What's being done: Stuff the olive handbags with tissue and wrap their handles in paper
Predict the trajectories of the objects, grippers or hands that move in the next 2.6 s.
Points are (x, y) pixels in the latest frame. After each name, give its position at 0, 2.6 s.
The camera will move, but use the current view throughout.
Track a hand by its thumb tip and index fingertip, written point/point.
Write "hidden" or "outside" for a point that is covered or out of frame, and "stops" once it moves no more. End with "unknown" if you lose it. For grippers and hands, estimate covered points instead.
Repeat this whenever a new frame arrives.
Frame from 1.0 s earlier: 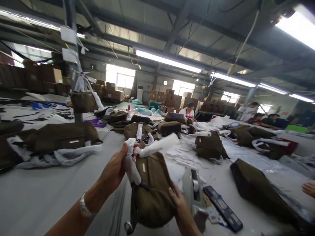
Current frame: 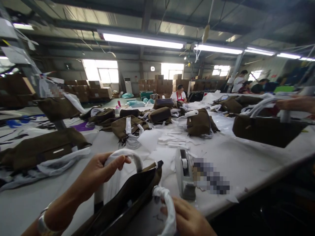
olive handbag with wrapped handles: (129, 203) (128, 216)
left hand: (124, 155)/(126, 163) (89, 172)/(92, 172)
right hand: (172, 210)/(161, 198) (157, 214)/(154, 220)

